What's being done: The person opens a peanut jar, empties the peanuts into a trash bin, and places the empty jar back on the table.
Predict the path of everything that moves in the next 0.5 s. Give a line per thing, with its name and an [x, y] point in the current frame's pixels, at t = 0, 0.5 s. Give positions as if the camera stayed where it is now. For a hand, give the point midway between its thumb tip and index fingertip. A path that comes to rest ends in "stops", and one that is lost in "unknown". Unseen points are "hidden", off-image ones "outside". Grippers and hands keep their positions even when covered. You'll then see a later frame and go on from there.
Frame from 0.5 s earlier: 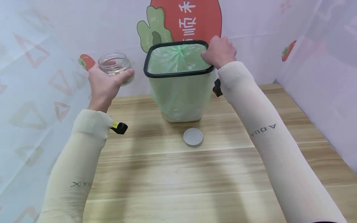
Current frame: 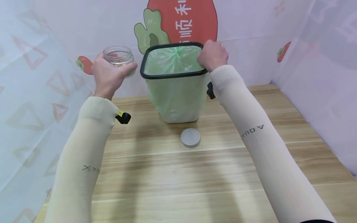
clear plastic jar: [120, 61] [124, 49]
left hand: [124, 56] [126, 46]

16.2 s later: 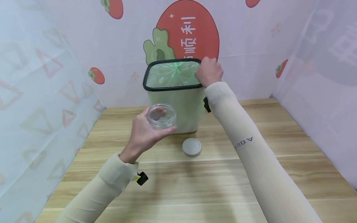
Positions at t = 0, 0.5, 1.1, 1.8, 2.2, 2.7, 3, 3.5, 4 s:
clear plastic jar: [162, 118] [162, 123] [163, 129] [163, 136] [162, 141] [165, 144] [167, 145] [168, 147] [172, 149]
left hand: [168, 120] [168, 126] [168, 131] [168, 136] [166, 141] [167, 145] [169, 146] [170, 148] [174, 150]

